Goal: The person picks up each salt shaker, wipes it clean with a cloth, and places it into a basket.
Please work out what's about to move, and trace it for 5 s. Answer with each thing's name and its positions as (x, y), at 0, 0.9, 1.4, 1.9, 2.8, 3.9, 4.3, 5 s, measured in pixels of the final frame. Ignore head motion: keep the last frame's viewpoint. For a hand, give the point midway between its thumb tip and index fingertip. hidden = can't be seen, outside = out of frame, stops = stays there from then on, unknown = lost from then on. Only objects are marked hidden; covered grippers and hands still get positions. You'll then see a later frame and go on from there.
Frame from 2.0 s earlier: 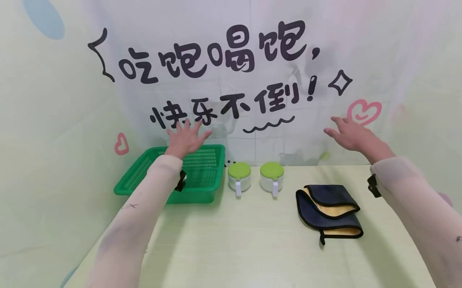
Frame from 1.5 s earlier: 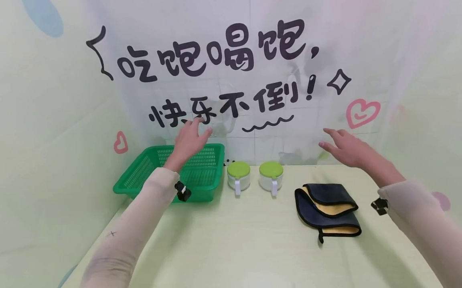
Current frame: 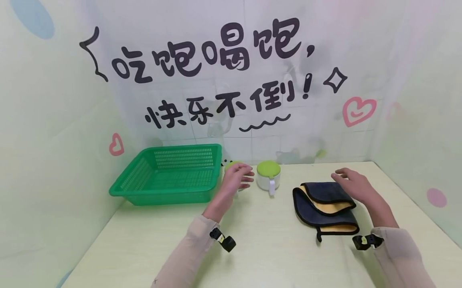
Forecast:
left hand: (244, 168) (257, 178) (262, 182) (264, 185) (266, 187) (265, 187) (265, 188) (261, 186)
right hand: (327, 173) (333, 190) (334, 183) (331, 186) (330, 188) (329, 189) (324, 187) (326, 175)

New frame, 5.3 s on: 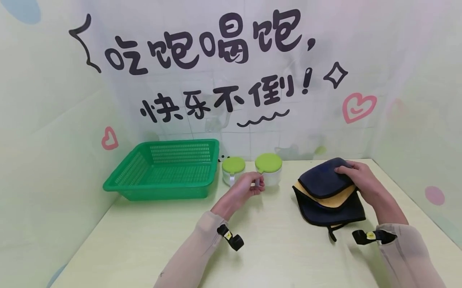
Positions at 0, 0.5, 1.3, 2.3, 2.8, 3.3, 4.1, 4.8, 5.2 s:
salt shaker with green lid: (269, 170) (267, 164) (259, 167) stops
navy and yellow cloth: (329, 195) (334, 189) (312, 200) (286, 215) (286, 222) (284, 219) (282, 218) (282, 220) (283, 223)
left hand: (256, 179) (252, 176) (240, 180) stops
right hand: (327, 166) (325, 156) (283, 172) (255, 188) (255, 196) (252, 193) (253, 191) (251, 193) (252, 196)

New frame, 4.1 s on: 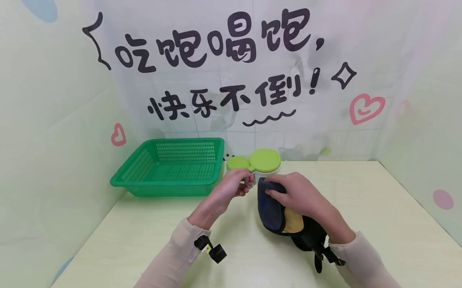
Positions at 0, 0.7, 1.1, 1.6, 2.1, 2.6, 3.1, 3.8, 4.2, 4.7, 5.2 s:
right hand: (259, 190) (257, 192) (257, 195) (257, 192) (259, 200) (259, 198) (259, 192) (258, 196) (260, 202) (260, 196) (260, 197)

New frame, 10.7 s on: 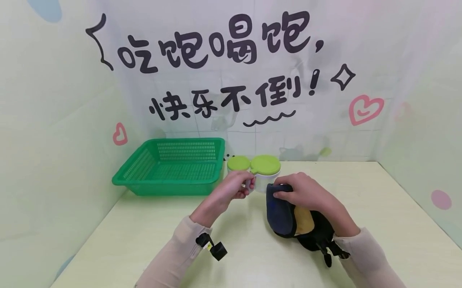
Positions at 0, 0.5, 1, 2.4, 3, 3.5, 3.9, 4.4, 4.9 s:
navy and yellow cloth: (299, 218) (301, 215) (302, 215) (304, 215) (305, 214) (306, 213) stops
right hand: (267, 194) (270, 192) (271, 191) (273, 190) (274, 190) (276, 188) (276, 185) (278, 185) (280, 183)

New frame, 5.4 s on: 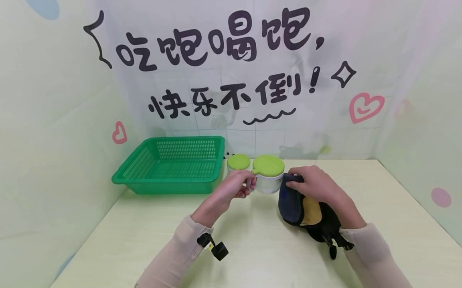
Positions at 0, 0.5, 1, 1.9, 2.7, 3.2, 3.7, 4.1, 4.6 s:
salt shaker with green lid: (269, 174) (269, 174) (270, 175) (270, 176) (270, 176) (272, 178) (273, 180) stops
right hand: (280, 181) (280, 180) (282, 180) (283, 178) (285, 179) (287, 178) (286, 179) (287, 176) (287, 175)

